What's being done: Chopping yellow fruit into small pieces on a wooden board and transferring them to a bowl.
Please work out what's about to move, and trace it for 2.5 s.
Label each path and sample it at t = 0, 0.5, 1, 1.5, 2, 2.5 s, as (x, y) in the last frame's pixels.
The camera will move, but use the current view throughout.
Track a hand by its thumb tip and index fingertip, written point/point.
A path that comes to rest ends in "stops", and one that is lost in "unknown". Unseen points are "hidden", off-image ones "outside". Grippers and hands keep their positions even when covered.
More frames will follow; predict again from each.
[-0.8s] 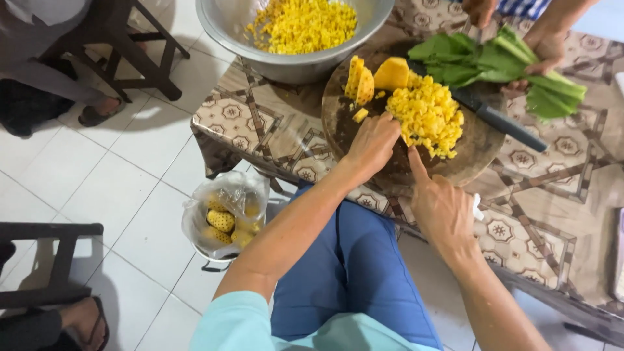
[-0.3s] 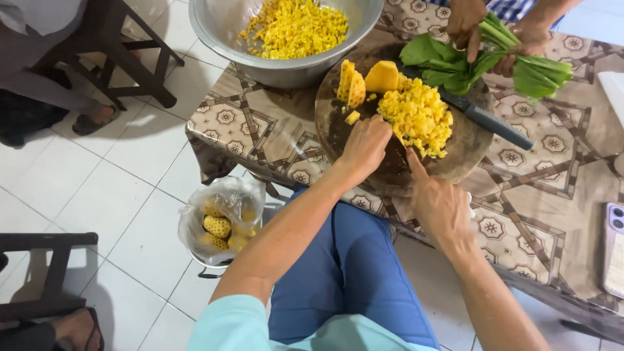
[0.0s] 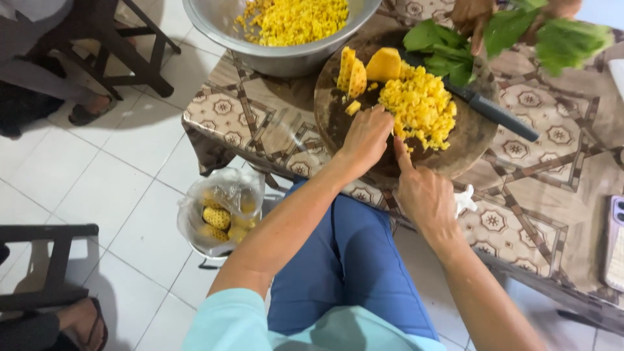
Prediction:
left hand: (379, 143)/(383, 132) (377, 141)/(381, 134) (371, 138)/(375, 135) (366, 138)/(372, 135) (369, 139)/(376, 134) (378, 132)/(372, 130)
right hand: (411, 175)/(398, 141) (420, 178)/(407, 150) (428, 178)/(415, 149) (416, 180)/(401, 151) (404, 178)/(392, 147) (427, 173)/(416, 152)

